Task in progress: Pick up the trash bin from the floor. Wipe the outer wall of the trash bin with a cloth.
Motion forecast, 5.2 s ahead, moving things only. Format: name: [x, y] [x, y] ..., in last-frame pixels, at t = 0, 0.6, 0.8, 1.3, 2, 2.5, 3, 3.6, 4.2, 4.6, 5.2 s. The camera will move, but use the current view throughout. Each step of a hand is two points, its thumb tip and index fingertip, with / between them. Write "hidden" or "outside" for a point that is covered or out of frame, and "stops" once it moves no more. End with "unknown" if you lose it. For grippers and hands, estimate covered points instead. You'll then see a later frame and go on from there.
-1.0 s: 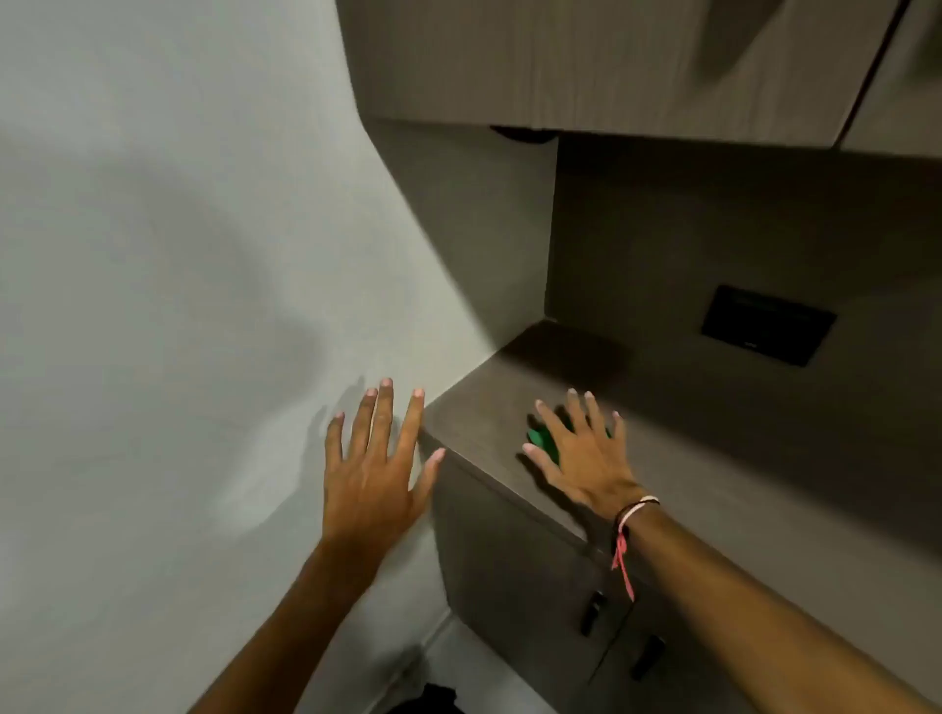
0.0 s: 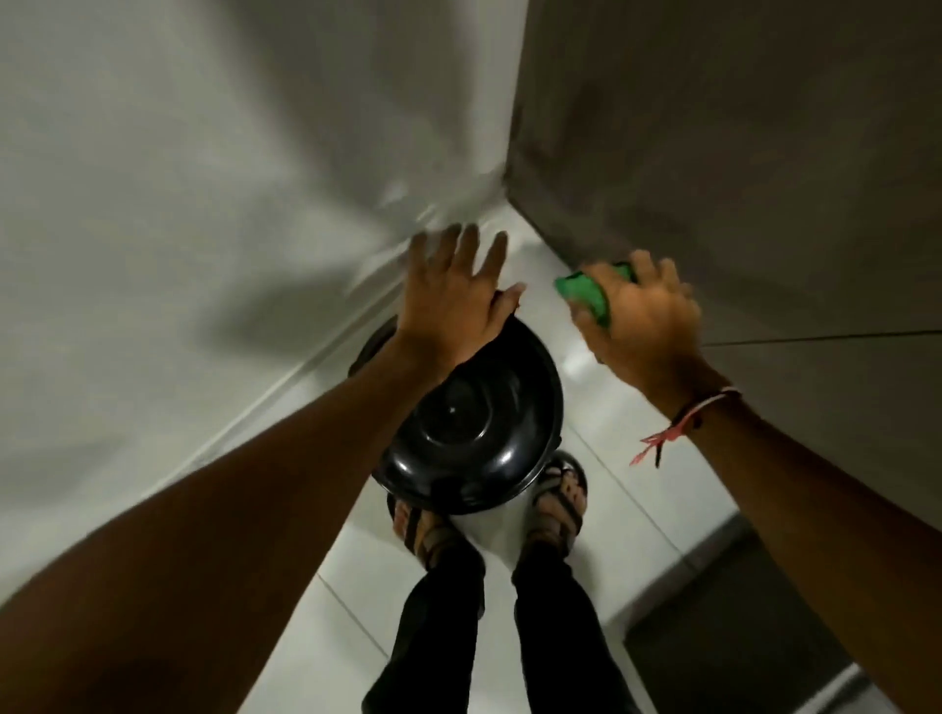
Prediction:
green cloth: [596, 291] [558, 361] [478, 411] [446, 389] [407, 458] [433, 413] [424, 409] [408, 419] [459, 407] [471, 420] [415, 442]
black lidded trash bin: [461, 408] [418, 442] [393, 455] [364, 475] [360, 479] [387, 462] [398, 447] [387, 442] [387, 448] stops
left hand: [517, 283]/[495, 230] [468, 399]/[454, 401] [406, 477]/[387, 424] [362, 500]/[334, 451] [371, 508]/[362, 459] [367, 468]/[362, 431] [366, 450]/[361, 414] [292, 405]/[316, 403] [252, 420]/[283, 420] unknown
right hand: [576, 301]/[594, 272] [539, 351]/[544, 340] [457, 403]/[458, 378] [418, 379]/[434, 376] [385, 472]/[383, 447] [418, 401]/[418, 382] [406, 400]/[403, 386] [395, 416]/[382, 392] [446, 387]/[442, 375] [461, 394]/[459, 387] [405, 454]/[387, 422]

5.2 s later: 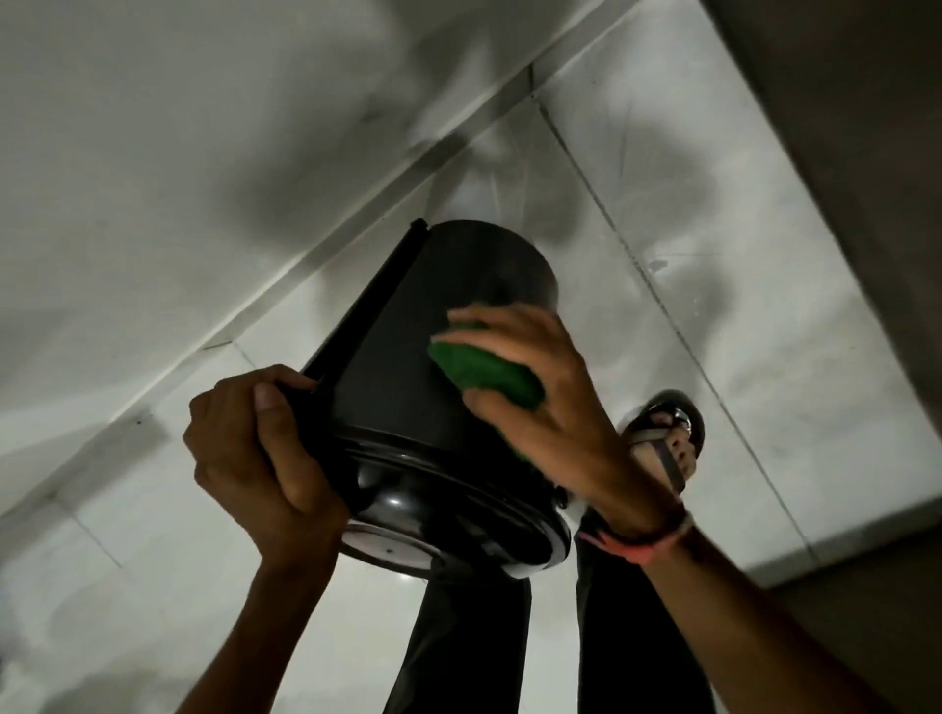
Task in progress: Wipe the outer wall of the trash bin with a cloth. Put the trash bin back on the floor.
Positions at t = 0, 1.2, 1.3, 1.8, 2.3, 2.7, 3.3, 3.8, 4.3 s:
green cloth: [489, 375] [485, 389] [489, 434] [467, 457] [495, 390] [611, 393] [651, 457] outside hidden
black lidded trash bin: [439, 400] [448, 482] [453, 482] [463, 500] [474, 515] [479, 505] [482, 520] [569, 441] hidden
left hand: [253, 401]/[306, 391] [393, 475]/[322, 395] [395, 471]/[322, 410] [433, 505]/[375, 421] [480, 593]/[440, 480] [472, 598]/[436, 488] [474, 615]/[459, 528] [606, 222]/[543, 234] outside
right hand: [471, 397]/[445, 340] [480, 402]/[449, 363] [476, 450]/[448, 396] [452, 459]/[440, 408] [474, 378]/[464, 370] [604, 379]/[593, 361] [656, 449]/[661, 418] outside unknown

